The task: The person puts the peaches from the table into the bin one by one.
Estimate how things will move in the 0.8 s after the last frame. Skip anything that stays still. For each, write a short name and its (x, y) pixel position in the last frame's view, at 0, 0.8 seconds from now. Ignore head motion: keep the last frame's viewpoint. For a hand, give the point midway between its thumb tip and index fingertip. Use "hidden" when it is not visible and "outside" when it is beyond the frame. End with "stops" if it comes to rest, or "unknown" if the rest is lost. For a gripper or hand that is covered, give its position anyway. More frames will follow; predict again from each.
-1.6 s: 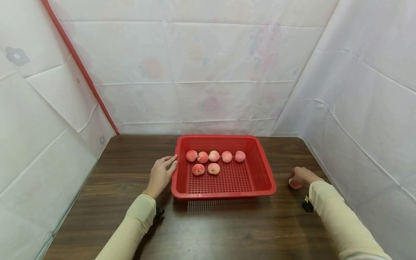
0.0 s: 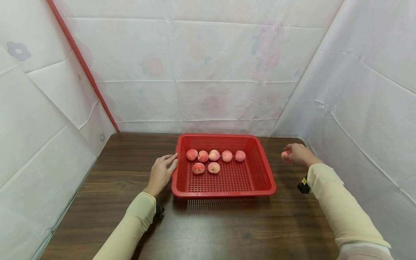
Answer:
pink peach: (287, 155) (272, 140)
right hand: (279, 154) (265, 138)

